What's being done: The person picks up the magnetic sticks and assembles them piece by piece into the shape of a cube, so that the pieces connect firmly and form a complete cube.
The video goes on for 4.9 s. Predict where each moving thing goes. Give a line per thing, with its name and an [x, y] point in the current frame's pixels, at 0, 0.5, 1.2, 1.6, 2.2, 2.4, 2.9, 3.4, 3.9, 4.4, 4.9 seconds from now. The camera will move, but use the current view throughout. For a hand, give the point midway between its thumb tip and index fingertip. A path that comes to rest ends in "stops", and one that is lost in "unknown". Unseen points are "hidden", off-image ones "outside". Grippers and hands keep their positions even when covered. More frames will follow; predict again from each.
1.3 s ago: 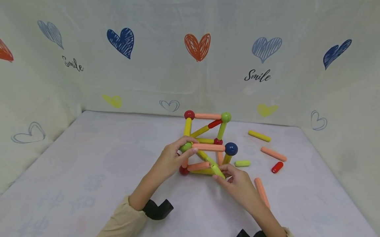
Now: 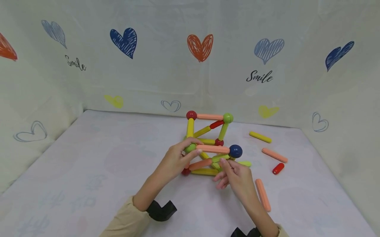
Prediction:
left hand: [200, 150] [199, 150] [186, 143] [179, 135] [195, 147] [208, 163] [212, 167] [200, 158] [189, 149] stops
right hand: [217, 164] [229, 166] [217, 169] [206, 175] [237, 152] [235, 148] [230, 148] [227, 155] [224, 161] [222, 162] [242, 151]

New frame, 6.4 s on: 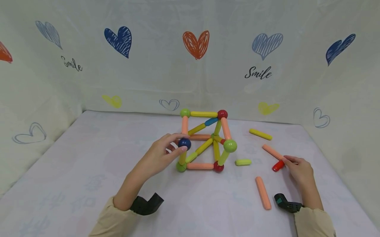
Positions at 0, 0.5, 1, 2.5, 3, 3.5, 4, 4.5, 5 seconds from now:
long pink magnetic stick: [274, 153] [275, 154] [259, 131] [207, 146] stops
long pink magnetic stick: [263, 193] [263, 193] [263, 193] [263, 193] [263, 193] [263, 193] [256, 196] [219, 176] [196, 162]
right hand: [286, 159] [285, 161] [269, 140] [217, 149] [222, 145] [253, 165] [254, 199] [215, 179] [192, 164]

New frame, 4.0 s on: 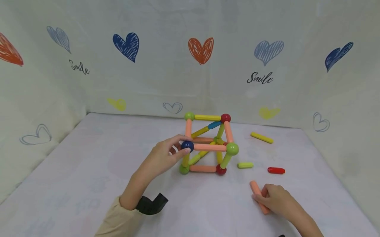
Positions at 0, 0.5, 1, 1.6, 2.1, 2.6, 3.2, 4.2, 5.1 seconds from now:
long pink magnetic stick: [259, 197] [224, 177] [201, 163] stops
short light green magnetic stick: [245, 165] [245, 165] [245, 165] [245, 165] [245, 165] [245, 170] [238, 165] [219, 164] [218, 163]
right hand: [257, 200] [219, 180] [196, 165] [204, 170] [246, 168] [243, 172] [237, 172] [217, 171] [218, 171]

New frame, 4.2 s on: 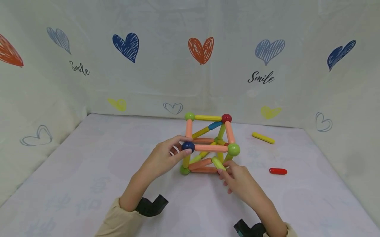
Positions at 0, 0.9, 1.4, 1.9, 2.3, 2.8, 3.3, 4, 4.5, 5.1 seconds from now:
magnetic stick cube frame: [209, 145] [209, 145] [209, 145] [209, 145] [209, 145] [209, 145] [209, 146] [213, 154] stops
short light green magnetic stick: [219, 165] [219, 164] [220, 161] [220, 158] [220, 156] [223, 168] stops
left hand: [189, 149] [190, 148] [190, 149] [189, 149] [190, 149] [189, 148] [190, 150] [193, 161] stops
right hand: [218, 171] [219, 171] [213, 169] [213, 164] [214, 162] [225, 163] [229, 158] [243, 165] [272, 144] [272, 143]

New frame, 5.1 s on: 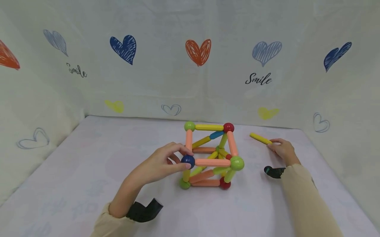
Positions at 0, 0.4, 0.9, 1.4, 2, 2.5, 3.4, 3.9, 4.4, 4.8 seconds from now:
long yellow magnetic stick: [261, 139] [262, 138] [260, 122] [225, 139] [208, 146] [208, 145] stops
left hand: [189, 163] [189, 163] [190, 157] [188, 151] [191, 152] [193, 157] [193, 156] [193, 156] [195, 156] [198, 152]
right hand: [271, 144] [271, 144] [271, 127] [237, 133] [217, 140] [216, 138] [261, 143] [277, 158] [278, 173] [277, 170]

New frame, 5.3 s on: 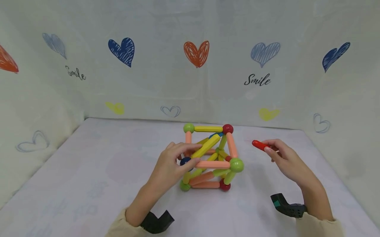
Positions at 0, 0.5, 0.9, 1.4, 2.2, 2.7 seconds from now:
short red magnetic stick: [261, 145] [232, 134] [227, 131] [223, 133] [220, 136] [217, 133]
right hand: [264, 147] [229, 135] [224, 134] [219, 137] [216, 140] [214, 136]

